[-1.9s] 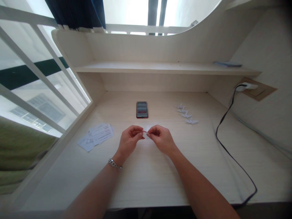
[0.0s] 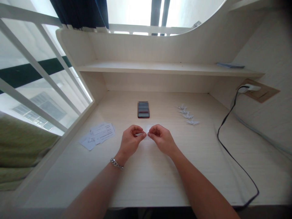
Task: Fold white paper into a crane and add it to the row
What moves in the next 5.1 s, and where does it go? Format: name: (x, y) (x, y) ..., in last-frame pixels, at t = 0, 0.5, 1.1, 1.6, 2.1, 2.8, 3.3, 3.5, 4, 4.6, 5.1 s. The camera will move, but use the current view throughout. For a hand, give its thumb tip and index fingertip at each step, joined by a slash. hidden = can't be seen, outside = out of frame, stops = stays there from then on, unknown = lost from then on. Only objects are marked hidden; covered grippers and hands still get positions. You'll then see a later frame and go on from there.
small white folded paper: (146, 134) (148, 133) (148, 135) (148, 135) (147, 134) (149, 138) (149, 140) (149, 139) (146, 132) stops
left hand: (146, 135)/(143, 131) (146, 135)/(144, 130) (147, 137)/(145, 134) (147, 136)/(144, 133) (145, 134)/(144, 131) (145, 140)/(147, 142) (147, 142)/(147, 145) (143, 141)/(144, 143) (147, 136)/(146, 134) (146, 134)/(145, 128) (147, 136)/(146, 130)
right hand: (150, 135)/(150, 133) (151, 133)/(152, 131) (151, 138)/(149, 141) (153, 139)/(150, 141) (151, 135)/(150, 136) (155, 137)/(155, 140) (153, 140)/(152, 142) (155, 138)/(155, 141) (151, 134)/(149, 135) (149, 137)/(149, 140) (150, 133)/(148, 130)

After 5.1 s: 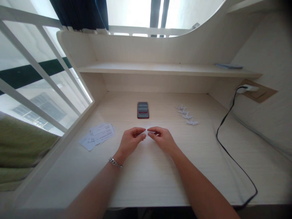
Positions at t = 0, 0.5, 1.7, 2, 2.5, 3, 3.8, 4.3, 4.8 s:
left hand: (147, 136)/(146, 130) (145, 134)/(144, 130) (147, 137)/(147, 136) stops
right hand: (150, 133)/(147, 130) (149, 134)/(147, 130) (148, 136)/(147, 135) (148, 136)/(147, 135) (148, 138)/(148, 136) (147, 136)/(147, 135) (147, 135)/(147, 134) stops

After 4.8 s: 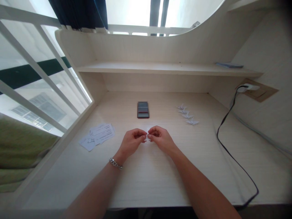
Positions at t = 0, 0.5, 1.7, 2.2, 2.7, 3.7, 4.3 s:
right hand: (148, 136)/(149, 133) (149, 136)/(148, 133) (149, 138)/(150, 135) (149, 138)/(150, 134) (150, 138)/(150, 134) (154, 141)/(150, 138) (153, 140)/(150, 136)

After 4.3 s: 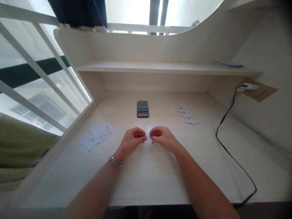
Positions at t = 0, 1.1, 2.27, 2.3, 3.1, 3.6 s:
small white folded paper: (148, 137) (148, 136) (148, 133) (149, 133) (145, 131) (146, 134)
left hand: (148, 139)/(146, 135) (148, 139)/(147, 136) (145, 136)/(145, 133) (144, 135)/(144, 132) (143, 133)/(142, 128) (146, 135)/(146, 133)
right hand: (152, 139)/(149, 135) (151, 138)/(151, 135) (156, 131)/(154, 128) (157, 129)/(154, 127) (148, 131)/(147, 134) (147, 135)/(146, 134)

